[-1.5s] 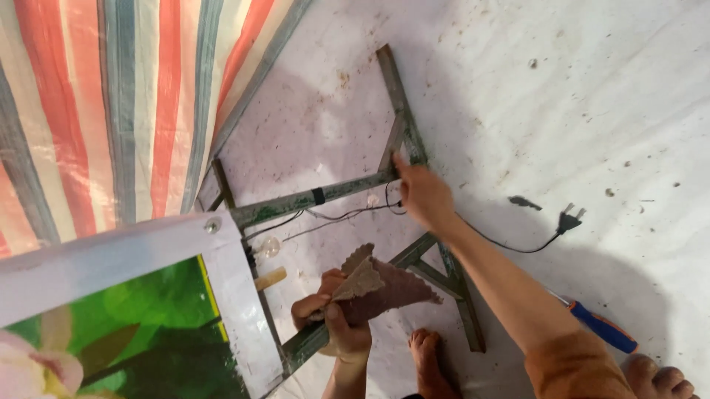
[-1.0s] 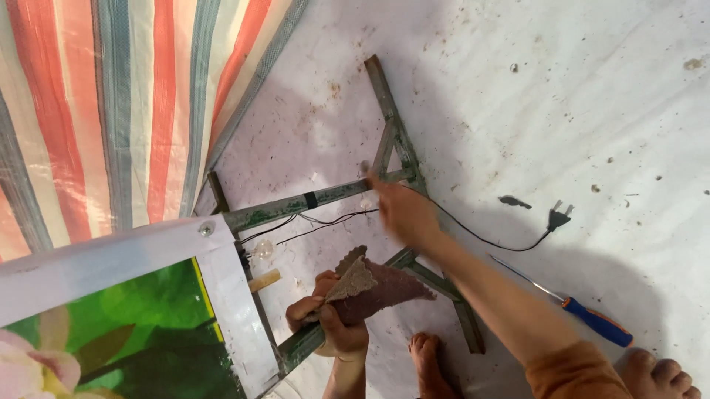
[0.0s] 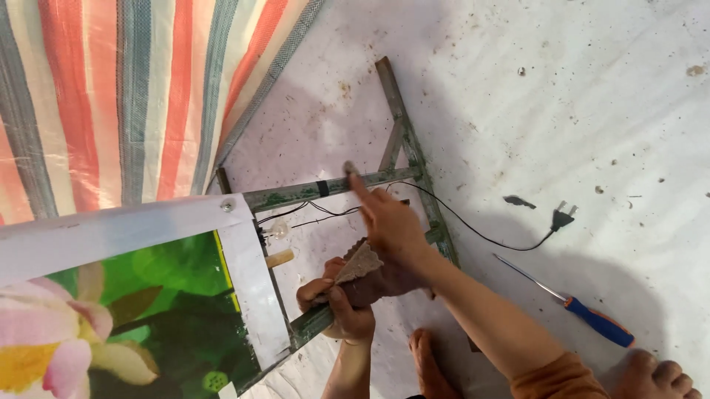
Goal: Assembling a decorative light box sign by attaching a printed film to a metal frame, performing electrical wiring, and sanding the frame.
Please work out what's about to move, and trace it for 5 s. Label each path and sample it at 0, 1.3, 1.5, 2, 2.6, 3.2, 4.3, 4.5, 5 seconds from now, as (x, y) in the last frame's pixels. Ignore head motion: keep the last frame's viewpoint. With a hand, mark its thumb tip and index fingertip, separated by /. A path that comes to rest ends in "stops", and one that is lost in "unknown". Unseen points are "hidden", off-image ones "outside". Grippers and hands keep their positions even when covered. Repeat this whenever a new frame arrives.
brown sandpaper sheet: (368, 276) (353, 283) (367, 275) (373, 274) (368, 266) (366, 258) (362, 264) (373, 268) (385, 266)
small wooden hand brush: (352, 172) (291, 185) (336, 165) (381, 166) (413, 167) (417, 152) (415, 151) (437, 200) (449, 230)
left hand: (335, 290)/(330, 287) (335, 289)/(335, 289) (334, 290)/(330, 285) (335, 296)/(328, 290) (328, 291)/(322, 287) (334, 285)/(327, 281) (340, 328)/(332, 326) (340, 290)/(329, 287) (361, 281)/(343, 281)
right hand: (364, 209)/(352, 170) (320, 228)/(294, 188) (357, 193)/(341, 154) (384, 195)/(381, 167) (422, 189)/(415, 168) (423, 170)/(418, 153) (424, 170)/(417, 154) (444, 215)/(437, 196) (455, 247)/(450, 226)

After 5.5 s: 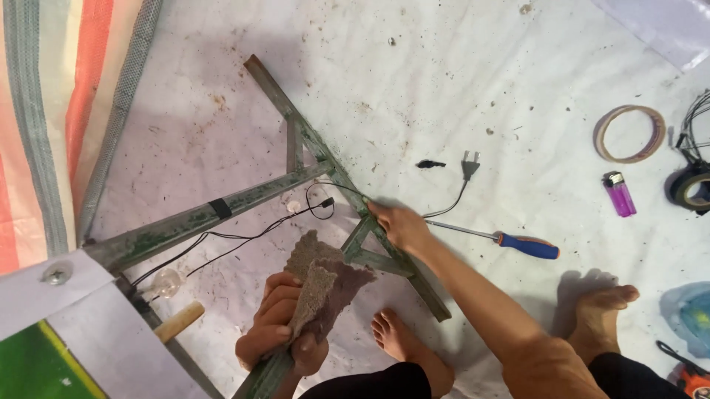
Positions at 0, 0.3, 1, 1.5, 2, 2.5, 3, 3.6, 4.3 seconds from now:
small wooden hand brush: (372, 205) (379, 220) (389, 237) (374, 204) (376, 202) (382, 237) (366, 200) (357, 210) (350, 214)
right hand: (381, 221)/(371, 205) (387, 233)/(377, 219) (396, 247)/(382, 230) (383, 221)/(371, 205) (383, 217)/(373, 208) (393, 246)/(373, 232) (379, 207)/(370, 195) (379, 208)/(368, 205) (370, 207)/(354, 207)

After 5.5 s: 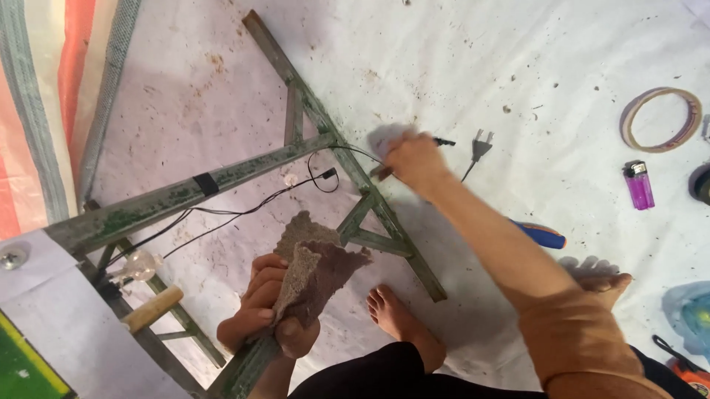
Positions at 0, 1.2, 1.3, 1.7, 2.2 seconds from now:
small wooden hand brush: (382, 171) (378, 210) stops
right hand: (402, 170)/(393, 169) (403, 217)/(365, 213) (403, 214)/(369, 208) (399, 210)/(379, 206) (396, 212)/(366, 209)

